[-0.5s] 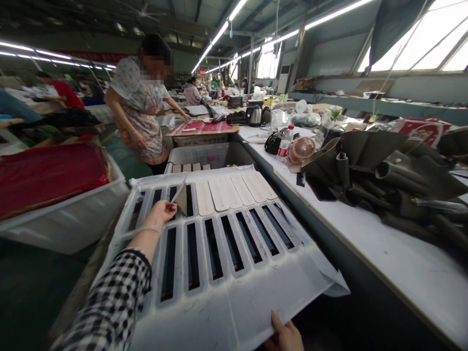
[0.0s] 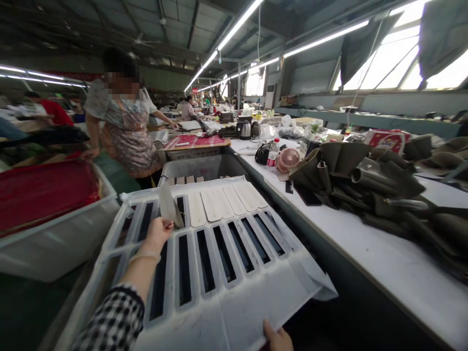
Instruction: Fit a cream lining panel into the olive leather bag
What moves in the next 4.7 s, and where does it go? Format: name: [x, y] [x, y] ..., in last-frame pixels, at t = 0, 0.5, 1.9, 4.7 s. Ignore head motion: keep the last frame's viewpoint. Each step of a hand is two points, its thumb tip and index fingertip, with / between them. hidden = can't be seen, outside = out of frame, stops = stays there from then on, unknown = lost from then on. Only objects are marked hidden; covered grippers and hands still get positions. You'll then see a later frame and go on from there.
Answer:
cream lining panel: [170, 206] [208, 173] hidden hidden
left hand: [169, 212]/[173, 213] [200, 212]/[200, 206] outside outside
right hand: [261, 319]/[265, 325] [276, 320]/[280, 306] unknown

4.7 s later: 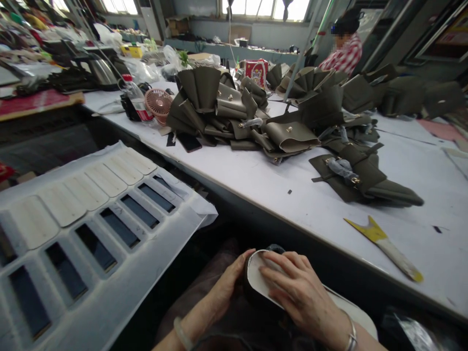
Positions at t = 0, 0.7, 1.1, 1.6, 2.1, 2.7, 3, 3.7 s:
olive leather bag: [267, 307] [282, 312] [280, 313] [279, 310] [279, 314] [271, 307] [274, 306] [280, 314]
cream lining panel: [307, 302] [314, 303] [314, 308] [317, 307] [318, 307] [317, 308] [319, 305] [321, 311]
left hand: [244, 258]/[253, 252] [247, 255]/[261, 259] [245, 256]/[258, 259] [253, 256]/[262, 253] unknown
right hand: [275, 287]/[260, 276] [275, 288]/[260, 273] [275, 286]/[259, 273] [281, 291]/[263, 262] [280, 294]/[258, 271] [280, 294]/[259, 269] [276, 286]/[257, 263] [275, 290]/[258, 269]

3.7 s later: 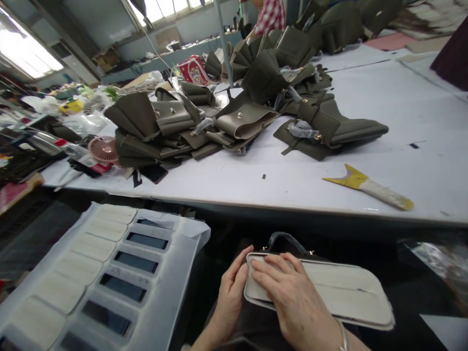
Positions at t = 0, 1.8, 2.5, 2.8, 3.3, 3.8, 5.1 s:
olive leather bag: [278, 314] [320, 289] [309, 280] [302, 271] [295, 264] [309, 269] [310, 272]
cream lining panel: [319, 291] [313, 285] [306, 278] [302, 276] [295, 275] [296, 281] [311, 280]
left hand: [246, 265]/[250, 249] outside/[411, 318] outside/[413, 324] outside/[389, 302] outside/[380, 291] [293, 265]/[303, 255] [334, 264]/[347, 263]

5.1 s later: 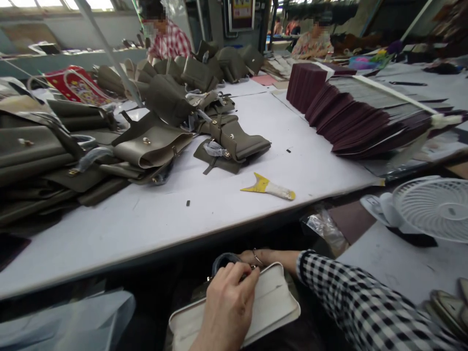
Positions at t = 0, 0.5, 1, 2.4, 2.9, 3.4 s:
olive leather bag: [234, 302] [232, 293] [233, 298] [225, 320] [218, 327] [218, 329]
cream lining panel: [235, 312] [237, 308] [238, 316] [237, 317] [231, 322] [225, 338]
left hand: [252, 279]/[262, 271] [253, 293]/[262, 274] [262, 301]/[264, 275] [194, 293]/[204, 283] [195, 283]/[205, 280] [189, 288]/[191, 292]

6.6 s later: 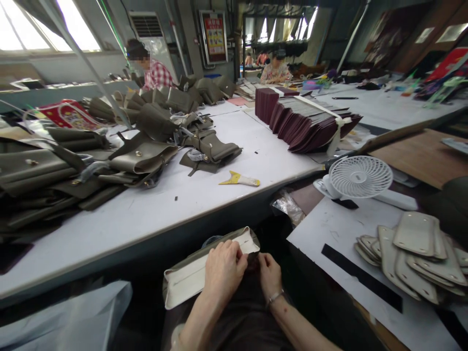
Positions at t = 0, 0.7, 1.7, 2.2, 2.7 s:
olive leather bag: [211, 268] [211, 279] [233, 258] [243, 247] [208, 266]
cream lining panel: [211, 267] [209, 276] [230, 255] [240, 245] [208, 262]
right hand: [259, 253]/[259, 252] [258, 280]/[247, 260] unknown

